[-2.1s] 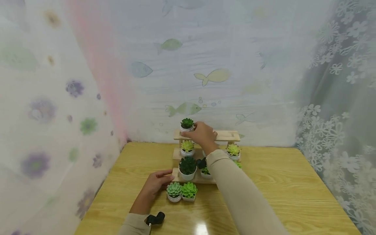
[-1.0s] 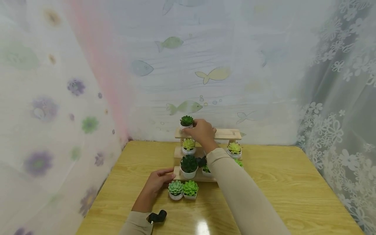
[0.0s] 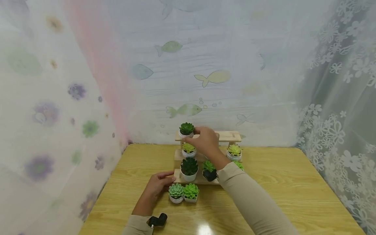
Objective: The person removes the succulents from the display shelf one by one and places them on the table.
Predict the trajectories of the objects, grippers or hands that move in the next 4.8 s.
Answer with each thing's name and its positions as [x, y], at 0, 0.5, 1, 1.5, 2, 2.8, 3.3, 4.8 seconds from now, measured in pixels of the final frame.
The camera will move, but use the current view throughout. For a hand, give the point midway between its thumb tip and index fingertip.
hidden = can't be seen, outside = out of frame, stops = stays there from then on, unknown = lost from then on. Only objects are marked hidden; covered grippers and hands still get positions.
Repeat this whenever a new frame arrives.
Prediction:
dark green succulent in round white pot: [187, 131] [188, 135] [193, 149] [197, 152] [202, 164] [208, 182] [210, 190] [209, 197]
right hand: [184, 136] [186, 142] [193, 150] [197, 153] [201, 167] [208, 183] [208, 192] [208, 198]

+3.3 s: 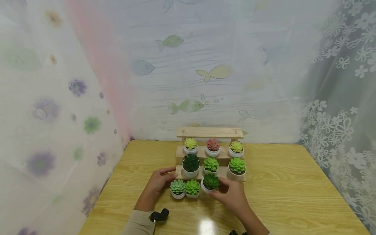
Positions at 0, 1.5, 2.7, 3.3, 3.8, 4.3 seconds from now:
right hand: [208, 186] [207, 191] [211, 195] [227, 172] [238, 145] [236, 139]

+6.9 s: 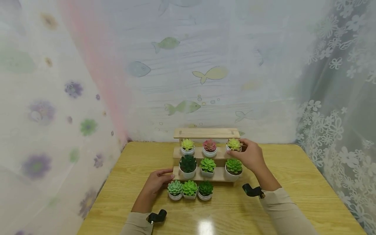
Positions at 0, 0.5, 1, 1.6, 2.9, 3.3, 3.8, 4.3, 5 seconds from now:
yellow-green succulent in round white pot: [234, 147] [233, 147] [234, 154] [231, 167] [224, 186] [223, 189] [222, 190] stops
right hand: [231, 145] [229, 145] [230, 152] [227, 164] [220, 186] [219, 189] [218, 190] stops

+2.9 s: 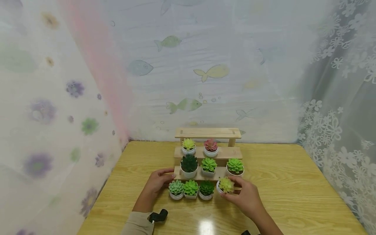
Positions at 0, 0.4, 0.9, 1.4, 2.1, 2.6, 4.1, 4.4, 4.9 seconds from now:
right hand: [221, 185] [221, 188] [219, 190] [219, 191] [218, 191] [219, 191] [218, 179] [217, 170] [217, 156]

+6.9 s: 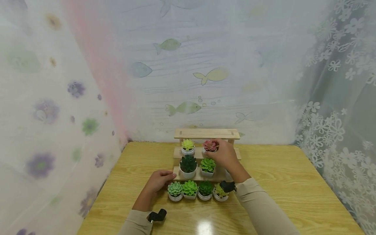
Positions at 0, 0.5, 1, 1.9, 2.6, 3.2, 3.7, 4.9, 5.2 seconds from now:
pink succulent in round white pot: [210, 148] [213, 147] [220, 151] [228, 164] [233, 174] [239, 183] [241, 188] [238, 191] [238, 191]
right hand: [206, 147] [209, 146] [216, 150] [224, 163] [228, 173] [234, 181] [236, 187] [235, 190] [235, 191]

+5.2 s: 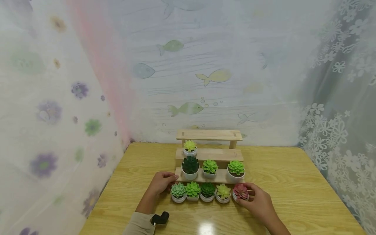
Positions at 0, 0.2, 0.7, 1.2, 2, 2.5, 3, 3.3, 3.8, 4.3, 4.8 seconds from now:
right hand: [237, 192] [237, 192] [236, 192] [236, 191] [239, 178] [230, 165] [217, 157] [208, 152] [197, 147] [190, 146] [188, 146]

